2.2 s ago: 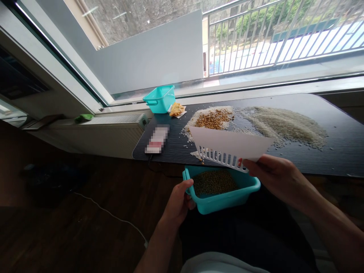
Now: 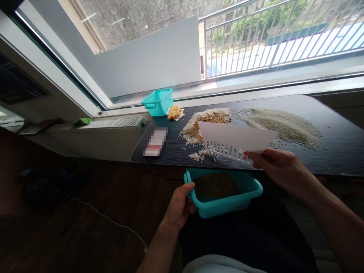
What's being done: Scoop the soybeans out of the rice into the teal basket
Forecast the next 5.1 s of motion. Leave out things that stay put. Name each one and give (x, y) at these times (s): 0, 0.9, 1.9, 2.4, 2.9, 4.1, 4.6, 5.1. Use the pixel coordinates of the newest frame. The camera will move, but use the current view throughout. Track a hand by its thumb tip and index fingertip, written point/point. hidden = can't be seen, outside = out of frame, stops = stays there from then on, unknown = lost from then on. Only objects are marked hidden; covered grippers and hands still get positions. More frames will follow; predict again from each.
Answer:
white slotted plastic scraper: hidden (234, 144) (232, 152) (229, 155) (227, 141) (222, 148) (220, 148) (226, 152)

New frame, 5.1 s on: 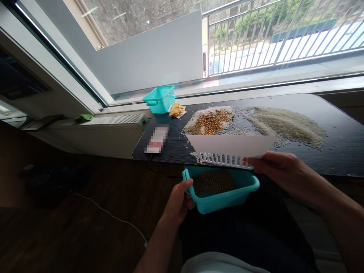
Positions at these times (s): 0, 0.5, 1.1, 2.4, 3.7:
white slotted plastic scraper: (229, 150) (226, 151) (219, 149) (256, 130) (280, 116)
teal basket with green beans: (220, 190) (219, 189) (216, 190) (228, 192) (228, 191)
left hand: (192, 179)/(188, 192) (193, 179)/(187, 193) (191, 179)/(187, 193) (201, 179)/(196, 192) (203, 177)/(198, 189)
right hand: (248, 162)/(243, 163) (243, 162)/(241, 163) (226, 168)/(224, 170) (260, 147)/(259, 153) (289, 130)/(285, 137)

